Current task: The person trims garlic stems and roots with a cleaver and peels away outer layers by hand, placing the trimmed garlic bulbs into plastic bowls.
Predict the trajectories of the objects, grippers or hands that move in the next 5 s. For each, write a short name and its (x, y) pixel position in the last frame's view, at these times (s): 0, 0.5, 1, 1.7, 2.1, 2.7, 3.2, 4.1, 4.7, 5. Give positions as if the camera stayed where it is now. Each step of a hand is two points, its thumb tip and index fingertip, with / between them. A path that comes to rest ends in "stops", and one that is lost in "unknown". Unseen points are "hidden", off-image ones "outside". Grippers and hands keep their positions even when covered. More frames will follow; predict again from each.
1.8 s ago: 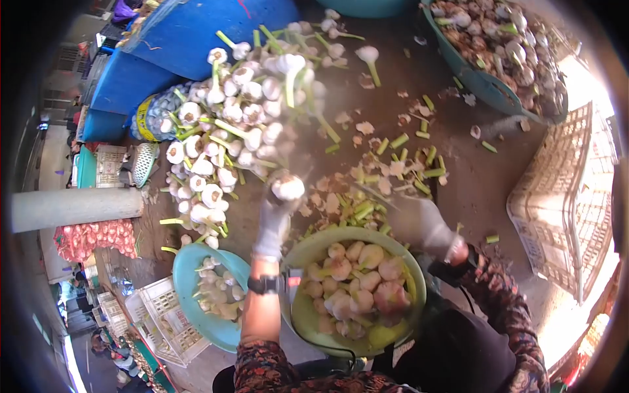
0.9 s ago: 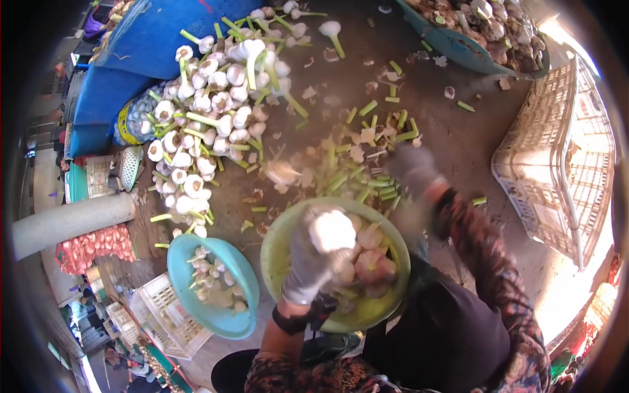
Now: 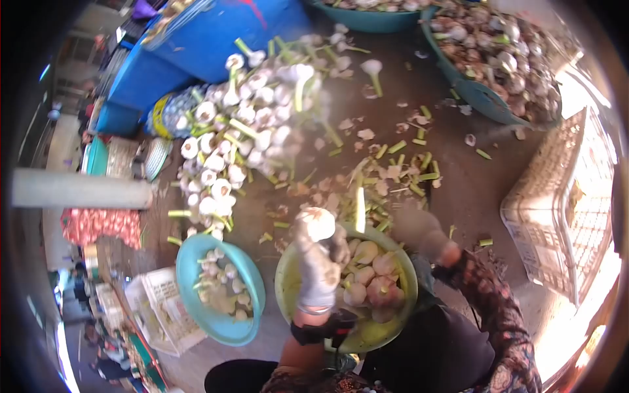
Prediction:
steel cleaver: (377, 200) (388, 206) (334, 202) (405, 177) (374, 207) (396, 193) (352, 222) (396, 165) (387, 202) (368, 193)
garlic bulb: hidden hidden (305, 195) (338, 224) (323, 233) (374, 254) stops
garlic bulb: hidden hidden (327, 173) (327, 173) (327, 173) (344, 163) (349, 208) (334, 214) (363, 274) (363, 274)
left hand: (292, 216)/(317, 215) (264, 146)/(264, 132) (314, 215)/(311, 188) (354, 232)/(340, 207) (312, 225)/(321, 217) (346, 165)/(344, 168) (359, 224)/(364, 210) (335, 213)/(338, 207) (321, 154)/(303, 149) (342, 188)/(339, 175)
right hand: (393, 226)/(398, 219) (403, 221)/(408, 222) (359, 212)/(369, 207) (412, 197)/(418, 199) (374, 212)/(380, 210) (403, 221)/(408, 221) (388, 226)/(396, 216) (392, 202)/(395, 202) (398, 222)/(405, 223) (389, 207)/(398, 206)

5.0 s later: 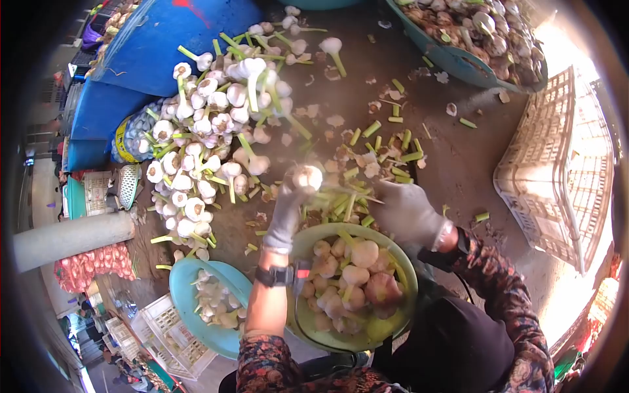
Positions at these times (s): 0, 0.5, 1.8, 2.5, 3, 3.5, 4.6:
steel cleaver: (346, 193) hidden (367, 192) (330, 232) (393, 174) hidden (320, 237)
garlic bulb: (306, 178) (346, 242) hidden hidden hidden hidden hidden
garlic bulb: (258, 164) (258, 164) (254, 162) (321, 214) (319, 223) (328, 262) hidden
left hand: (315, 190)/(310, 175) (366, 247)/(347, 223) (264, 167)/(259, 161) (339, 235)/(332, 219) (330, 233)/(312, 211) (322, 267)/(324, 238) (319, 236)/(320, 226)
right hand: (372, 205)/(382, 201) (400, 187)/(406, 186) (388, 213)/(393, 211) (359, 229)/(368, 219) (401, 197)/(407, 198) (375, 226)/(378, 218) (353, 231)/(360, 217)

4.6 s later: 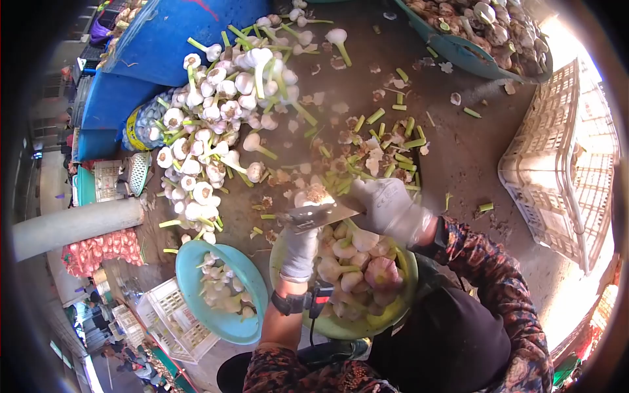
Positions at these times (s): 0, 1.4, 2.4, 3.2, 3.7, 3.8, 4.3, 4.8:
steel cleaver: (319, 215) (373, 177) (332, 214) (357, 165) (366, 157) (364, 164) (312, 192) (337, 183)
garlic bulb: (313, 197) (362, 260) stops
garlic bulb: hidden hidden (319, 201) (346, 226) hidden hidden hidden hidden
garlic bulb: (252, 142) (252, 142) (252, 142) (252, 142) (252, 142) (251, 142) (312, 177) (340, 226)
left hand: (319, 215)/(320, 206) (312, 236)/(299, 205) (334, 222)/(334, 209) (348, 239)/(358, 211) (262, 144)/(238, 147) (264, 142)/(242, 142) (328, 200)/(329, 183) (357, 231)/(344, 201)
right hand: (352, 210)/(359, 197) (389, 202)/(396, 201) (358, 212)/(365, 197) (374, 203)/(381, 193) (383, 186)/(385, 186) (381, 186)/(385, 185) (350, 193)/(358, 181) (401, 161)/(409, 158)

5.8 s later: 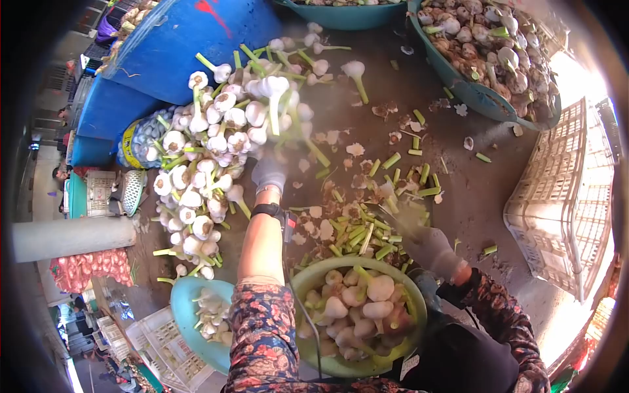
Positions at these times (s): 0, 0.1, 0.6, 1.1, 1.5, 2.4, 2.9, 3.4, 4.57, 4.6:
steel cleaver: (393, 220) (391, 216) (344, 252) (412, 204) (383, 214) (373, 224) (338, 268) (415, 201) (370, 217) (372, 217)
garlic bulb: hidden (280, 162) (337, 233) (361, 254) (339, 252) hidden hidden hidden hidden hidden
garlic bulb: hidden hidden hidden hidden hidden (273, 211) (333, 250) (354, 295) hidden hidden
small garlic bulb: (235, 193) (235, 193) (235, 193) (235, 193) (235, 193) (235, 193) (235, 193) (235, 193) (250, 210) (252, 208)
left hand: (292, 161)/(272, 152) (299, 169)/(279, 157) (355, 253)/(349, 233) (380, 264)/(359, 239) (319, 249)/(338, 242) (283, 216)/(273, 202) (356, 265)/(344, 247) (377, 304)/(360, 275) (258, 206)/(242, 212) (262, 206)/(247, 210)
right hand: (406, 242)/(411, 243) (407, 239)/(411, 238) (380, 254)/(388, 242) (424, 224)/(428, 221) (391, 241)/(394, 236) (388, 247)/(394, 243) (377, 271)/(384, 257) (415, 223)/(421, 220) (387, 243)/(392, 242) (386, 244)/(390, 242)

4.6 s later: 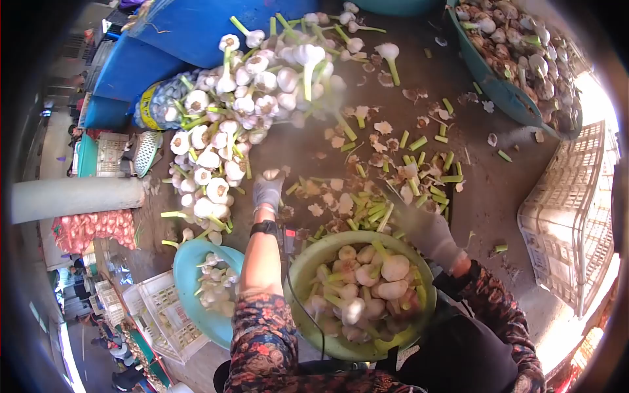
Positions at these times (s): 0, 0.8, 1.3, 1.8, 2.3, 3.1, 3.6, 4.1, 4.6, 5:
steel cleaver: (395, 195) (408, 194) (419, 193) (396, 211) (403, 207) (384, 242) (368, 268) (383, 261) (455, 170) (417, 203)
small garlic bulb: (271, 175) (388, 267) (329, 235) (170, 273) hidden hidden hidden hidden hidden hidden
large garlic bulb: hidden hidden hidden (197, 216) (258, 196) (374, 293) (363, 245) (371, 250) (369, 264) (327, 244)
left hand: (282, 173)/(265, 176) (390, 272)/(395, 251) (327, 232)/(328, 220) (203, 234)/(193, 219) (262, 204)/(251, 188) (391, 302)/(382, 267) (377, 273)/(375, 244) (352, 274)/(371, 246) (384, 296)/(380, 245) (298, 252)/(321, 225)
right hand: (407, 223)/(410, 222) (420, 207)/(428, 205) (415, 210)/(417, 211) (405, 229)/(411, 230) (408, 225)/(412, 225) (424, 194)/(431, 194) (405, 260)/(404, 243) (404, 254)/(415, 238) (455, 194)/(456, 194) (421, 228)/(424, 226)

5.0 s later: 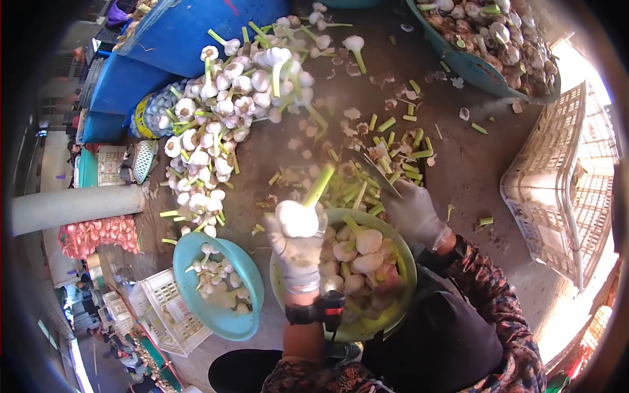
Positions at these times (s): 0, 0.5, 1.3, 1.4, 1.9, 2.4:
steel cleaver: (378, 175) (383, 178) (374, 186) (360, 185) (314, 233) (392, 173)
large garlic bulb: (297, 218) (340, 268) stops
garlic bulb: hidden hidden (248, 199) (257, 202) (308, 214) (306, 216)
left hand: (267, 223)/(287, 199) (297, 245)/(288, 211) (229, 195)/(247, 185) (230, 199)/(260, 182) (329, 230)/(309, 208) (321, 225)/(299, 200)
right hand: (385, 198)/(389, 196) (391, 196)/(398, 197) (384, 207)/(389, 209) (372, 202)/(375, 202) (355, 232)/(364, 217) (399, 190)/(406, 191)

